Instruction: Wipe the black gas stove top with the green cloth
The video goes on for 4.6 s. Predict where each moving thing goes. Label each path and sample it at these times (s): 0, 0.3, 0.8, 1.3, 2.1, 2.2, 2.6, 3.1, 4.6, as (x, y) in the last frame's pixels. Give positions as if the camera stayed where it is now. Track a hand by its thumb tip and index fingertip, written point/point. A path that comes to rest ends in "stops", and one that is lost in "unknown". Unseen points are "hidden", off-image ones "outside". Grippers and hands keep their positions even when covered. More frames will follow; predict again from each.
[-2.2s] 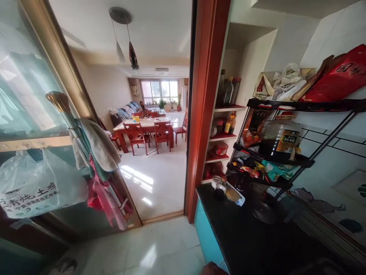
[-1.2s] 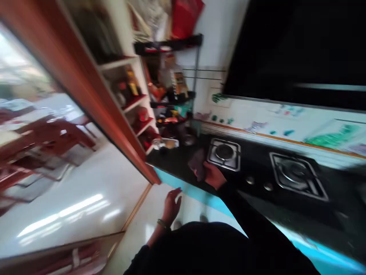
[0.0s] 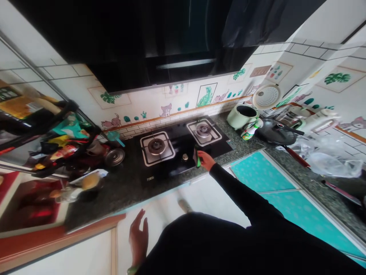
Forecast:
green and gray cleaning cloth: (197, 158) (191, 148) (175, 148) (180, 151) (189, 156) (186, 151) (177, 155) (172, 165) (180, 165)
left hand: (144, 218)/(143, 211) (151, 209)/(150, 204) (159, 205)/(157, 200) (167, 189)/(166, 184) (177, 185)/(178, 180) (176, 186)/(177, 181) (170, 191)/(171, 184) (161, 199)/(162, 192) (165, 187)/(168, 184)
right hand: (195, 154)/(196, 153) (189, 145)/(189, 143) (177, 154)/(174, 152) unknown

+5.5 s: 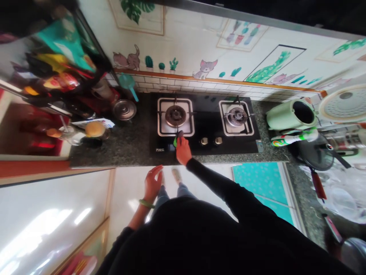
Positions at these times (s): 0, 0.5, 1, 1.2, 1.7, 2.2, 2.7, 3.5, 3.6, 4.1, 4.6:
green and gray cleaning cloth: (178, 139) (139, 164) (155, 158) (164, 152) (188, 142) (214, 122) (209, 132) (214, 135) (215, 135) (230, 122) (209, 128)
left hand: (160, 172)/(163, 167) (129, 171)/(126, 165) (141, 154)/(142, 152) (152, 149)/(149, 149) (175, 139)/(172, 139) (197, 115)/(200, 113) (196, 131)/(202, 129) (210, 135)/(205, 137) (212, 134)/(206, 135) (217, 148)/(219, 142) (212, 141)/(209, 136)
right hand: (178, 147)/(178, 137) (143, 159)/(141, 163) (163, 150)/(161, 152) (175, 147)/(172, 148) (201, 139)/(202, 145) (232, 115)/(226, 112) (219, 133)/(215, 127) (224, 137)/(222, 136) (218, 141)/(215, 140) (231, 121)/(224, 119) (208, 138)/(204, 138)

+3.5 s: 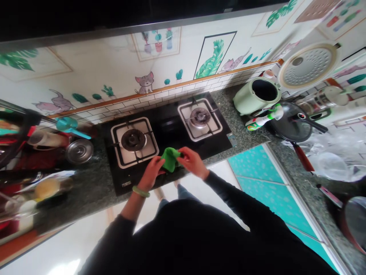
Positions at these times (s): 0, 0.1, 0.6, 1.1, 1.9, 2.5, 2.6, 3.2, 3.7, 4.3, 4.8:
green and gray cleaning cloth: (170, 159) (170, 158) (184, 138) (173, 144) (164, 128) (175, 121) (167, 123) (161, 128) (160, 128) (180, 103) (158, 120)
left hand: (166, 160)/(164, 161) (167, 158)/(165, 159) (179, 171)/(180, 162) (177, 159)/(175, 152) (173, 143)/(169, 134) (164, 158)/(159, 148) (164, 158)/(158, 149) (161, 158)/(158, 148) (158, 156)/(156, 148) (161, 159)/(158, 149) (162, 160)/(158, 149)
right hand: (178, 160)/(177, 157) (170, 169)/(169, 166) (182, 138)/(178, 135) (175, 156)/(172, 156) (168, 142)/(165, 142) (166, 134)/(166, 123) (161, 136)/(160, 127) (155, 139)/(151, 132) (153, 138)/(150, 130) (169, 107)/(173, 99) (153, 132)/(149, 124)

